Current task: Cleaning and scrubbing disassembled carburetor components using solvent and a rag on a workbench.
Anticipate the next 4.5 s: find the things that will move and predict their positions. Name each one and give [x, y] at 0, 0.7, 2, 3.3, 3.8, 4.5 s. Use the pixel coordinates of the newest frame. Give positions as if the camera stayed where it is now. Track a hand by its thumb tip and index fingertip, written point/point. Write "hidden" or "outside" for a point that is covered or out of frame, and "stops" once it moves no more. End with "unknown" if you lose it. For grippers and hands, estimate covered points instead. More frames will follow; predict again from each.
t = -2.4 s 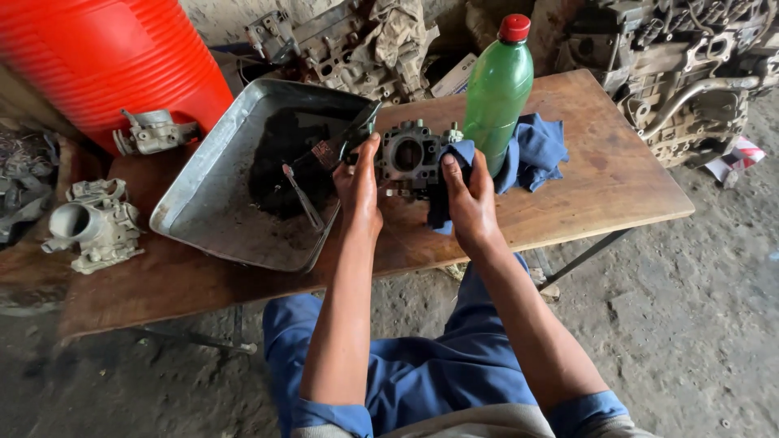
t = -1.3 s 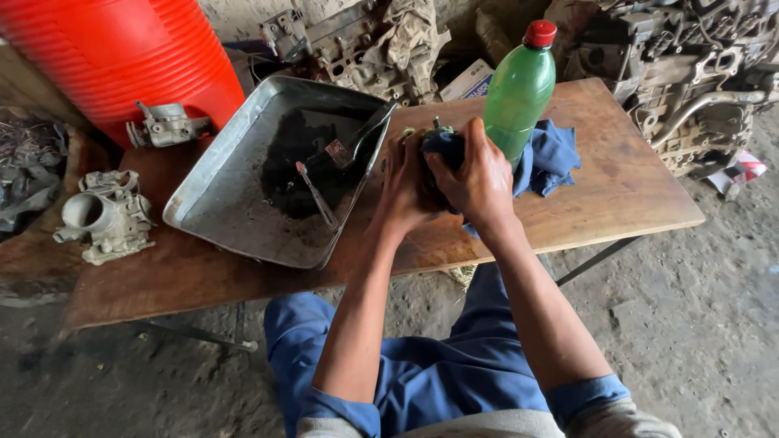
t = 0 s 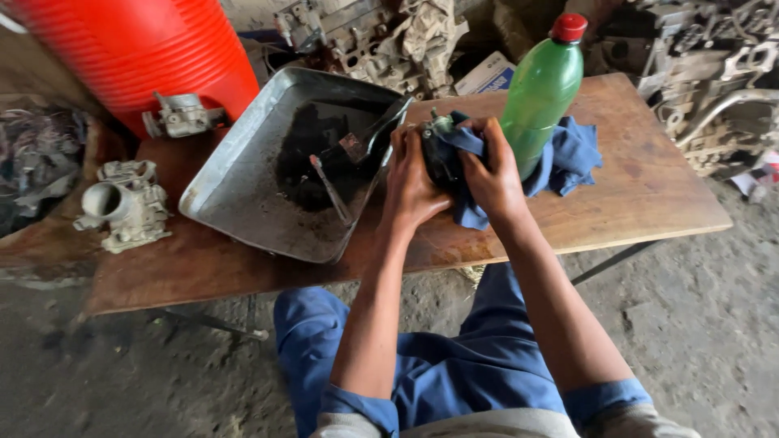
metal carburetor body: [441, 155] [432, 150] [436, 148] [422, 163] [424, 166] [420, 159]
blue cloth rag: [466, 168] [455, 169] [473, 181] [484, 192] [454, 195] [466, 179]
left hand: [451, 194]/[429, 134] [439, 192]/[425, 135] [443, 188]/[423, 132] [409, 136]/[394, 120] [426, 159]/[417, 129] [384, 132]/[406, 133]
right hand: [462, 149]/[462, 126] [450, 148]/[448, 119] [498, 161]/[506, 145] [499, 199]/[519, 171] [444, 222]/[444, 199] [442, 235]/[450, 180]

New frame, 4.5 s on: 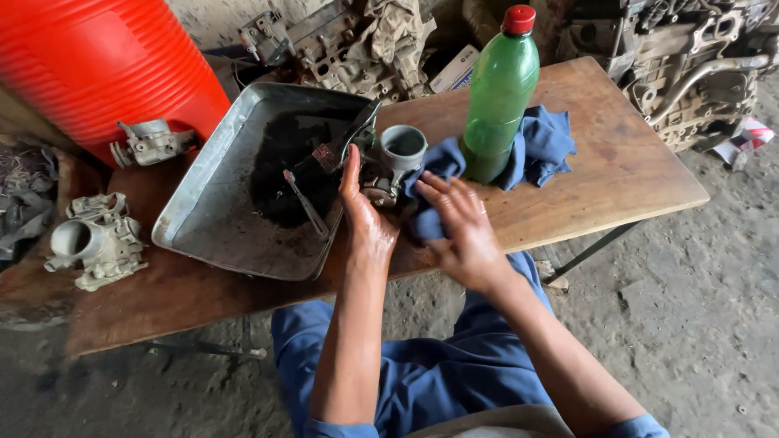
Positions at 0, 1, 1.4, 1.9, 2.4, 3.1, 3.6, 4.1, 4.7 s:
metal carburetor body: [389, 165] [369, 167] [373, 168] [362, 160] [349, 157] [348, 149] [345, 157] [354, 158] [346, 153]
blue cloth rag: [436, 183] [416, 153] [417, 179] [407, 187] [398, 173] [398, 168] [428, 158] [410, 159] [411, 166]
left hand: [349, 143]/[374, 141] [323, 155]/[324, 151] [328, 150]/[332, 147] [309, 144]/[309, 137] [312, 142]/[330, 134] [310, 160]/[299, 159] [300, 150]/[301, 148] [312, 162]/[300, 156] [320, 162]/[298, 161]
right hand: [418, 241]/[419, 185] [401, 213]/[406, 171] [406, 221]/[413, 180] [399, 210]/[408, 188] [388, 200]/[388, 176] [385, 176]/[401, 120] [446, 141]/[450, 118] [409, 171]/[433, 136] [416, 157]/[432, 127]

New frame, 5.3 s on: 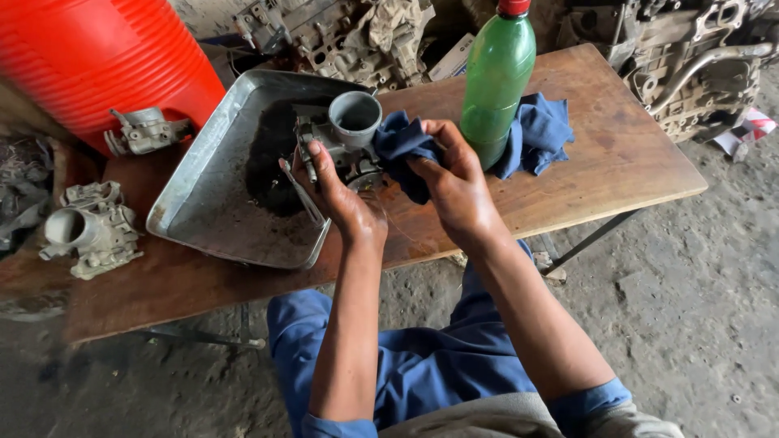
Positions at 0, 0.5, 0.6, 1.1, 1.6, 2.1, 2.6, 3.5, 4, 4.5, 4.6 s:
metal carburetor body: [343, 139] [367, 151] [369, 153] [362, 160] [354, 154] [352, 152] [367, 154] [351, 165] [350, 168] [353, 168] [356, 162]
blue cloth rag: [407, 152] [458, 143] [465, 138] [397, 158] [397, 162] [392, 141] [390, 135] [433, 187] [374, 134] [368, 164] [373, 170]
left hand: [311, 144]/[302, 144] [319, 137]/[337, 131] [320, 137]/[336, 131] [327, 145]/[348, 131] [330, 145]/[333, 128] [350, 149]/[333, 126] [379, 137]/[349, 125] [334, 164]/[306, 146] [364, 172]/[327, 147] [364, 208]/[329, 150] [359, 160]/[324, 141]
right hand: [404, 160]/[408, 131] [500, 113]/[508, 118] [516, 112]/[497, 117] [379, 213]/[400, 131] [357, 211]/[395, 149] [373, 170]/[381, 117] [386, 171]/[384, 155] [463, 124]/[444, 132] [351, 194]/[383, 125] [355, 231]/[361, 164] [361, 217]/[364, 178]

